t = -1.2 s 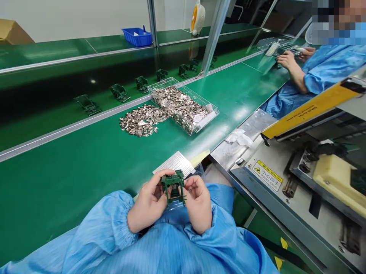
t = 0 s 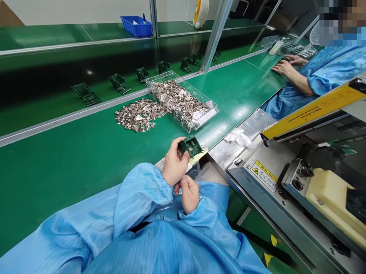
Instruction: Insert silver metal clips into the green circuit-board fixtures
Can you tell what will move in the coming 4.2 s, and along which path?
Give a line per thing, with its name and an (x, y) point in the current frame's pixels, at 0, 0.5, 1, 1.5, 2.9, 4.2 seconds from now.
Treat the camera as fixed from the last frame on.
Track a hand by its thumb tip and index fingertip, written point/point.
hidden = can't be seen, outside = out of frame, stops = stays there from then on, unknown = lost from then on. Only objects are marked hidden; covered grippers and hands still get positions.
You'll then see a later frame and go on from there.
green plastic fixture: (190, 146) (185, 148) (190, 147) (189, 146) (193, 156) outside
left hand: (189, 151)/(186, 140) (183, 153)/(181, 140) (188, 152)/(185, 139) (189, 152)/(184, 140) (191, 160)/(192, 147) outside
right hand: (184, 175)/(177, 187) (185, 173)/(180, 185) (188, 171)/(184, 183) (188, 172)/(184, 182) (197, 159)/(196, 158) outside

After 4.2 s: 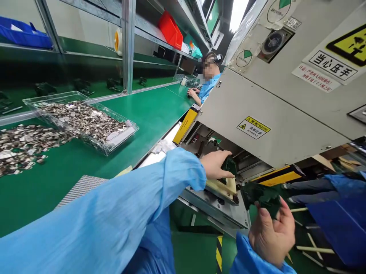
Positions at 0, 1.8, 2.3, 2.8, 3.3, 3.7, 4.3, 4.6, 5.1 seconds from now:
green plastic fixture: (230, 166) outside outside stops
green plastic fixture: hidden hidden hidden hidden outside (58, 193) (67, 196) (62, 198) (60, 203)
silver metal clip: hidden hidden (44, 157) (21, 159) (51, 168) (79, 196) hidden hidden hidden
right hand: (261, 202)/(282, 195) (137, 192)/(142, 188) (46, 157)/(56, 157) (16, 147)/(42, 149) (48, 168)/(56, 169) (82, 194)/(82, 197) (72, 194)/(74, 198) (67, 197)/(75, 197) (60, 205)/(74, 205)

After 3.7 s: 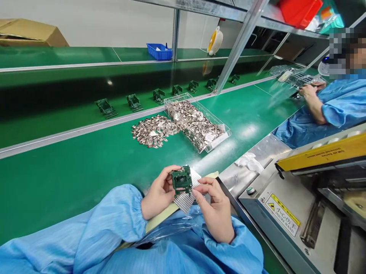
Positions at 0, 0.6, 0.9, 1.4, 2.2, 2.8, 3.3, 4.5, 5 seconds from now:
green plastic fixture: (181, 180) (183, 184) (180, 183) (181, 189) (189, 200) (200, 175) (199, 176) (196, 173) (192, 178)
left hand: (186, 190)/(180, 169) (180, 187)/(182, 173) (178, 184)/(180, 172) (180, 188)/(182, 176) (188, 198)/(187, 183) (204, 179)/(197, 167) (201, 178)/(195, 166) (200, 177)/(193, 165) (189, 182)/(189, 169)
right hand: (194, 190)/(193, 192) (186, 184)/(186, 187) (183, 185)/(186, 186) (182, 191)/(187, 195) (205, 202)/(203, 203) (198, 193)/(192, 203) (197, 196)/(194, 207) (201, 202)/(196, 203) (195, 186)/(195, 187)

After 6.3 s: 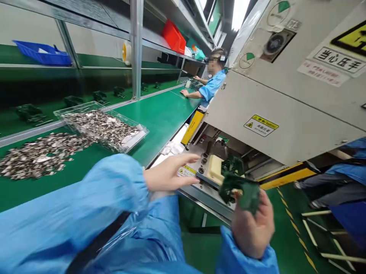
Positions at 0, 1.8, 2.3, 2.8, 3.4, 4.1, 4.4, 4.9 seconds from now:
green plastic fixture: (233, 167) (103, 177) outside outside stops
white cloth: (173, 148) (173, 148) (168, 149) (162, 150) (145, 192) (156, 156) (156, 160) (153, 164)
left hand: (197, 184)/(201, 159) (102, 198)/(123, 166) outside outside (124, 196)/(122, 200) (110, 191)/(106, 199) (107, 187)/(101, 197) (103, 190)/(93, 202)

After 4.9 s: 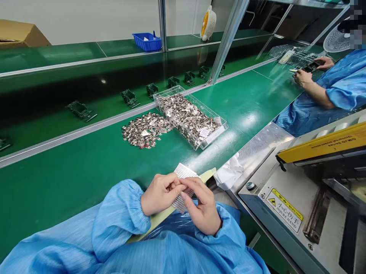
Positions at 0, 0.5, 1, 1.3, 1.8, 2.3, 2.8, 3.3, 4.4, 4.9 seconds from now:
green plastic fixture: hidden outside outside outside outside outside outside outside (5, 124) (101, 209)
left hand: (184, 185)/(175, 193) (184, 197)/(172, 203) (175, 193)/(163, 203) (165, 185)/(157, 198) (90, 176)/(95, 173) (23, 192)/(20, 198) (12, 190)/(11, 197) (15, 194)/(14, 197) (12, 121)/(7, 114) (109, 227)/(104, 209)
right hand: (184, 193)/(179, 182) (175, 202)/(171, 192) (165, 202)/(162, 191) (157, 192)/(157, 188) (159, 180)/(159, 179) (142, 182)/(137, 187) (109, 178)/(104, 177) (145, 149)/(145, 151) unknown

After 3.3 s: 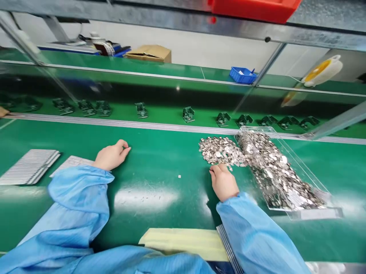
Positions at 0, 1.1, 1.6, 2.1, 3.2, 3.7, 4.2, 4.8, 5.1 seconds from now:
green plastic fixture: (141, 110) (149, 108) (169, 203) (171, 211) (209, 235) (206, 236) (205, 237) (170, 198) (159, 171)
left hand: (128, 149)/(125, 149) (153, 108)/(153, 103) (173, 225)/(176, 206) (178, 230)/(179, 200) (210, 245)/(212, 220) (209, 235)/(209, 220) (209, 237)/(209, 222) (173, 199)/(169, 186) (162, 175)/(156, 167)

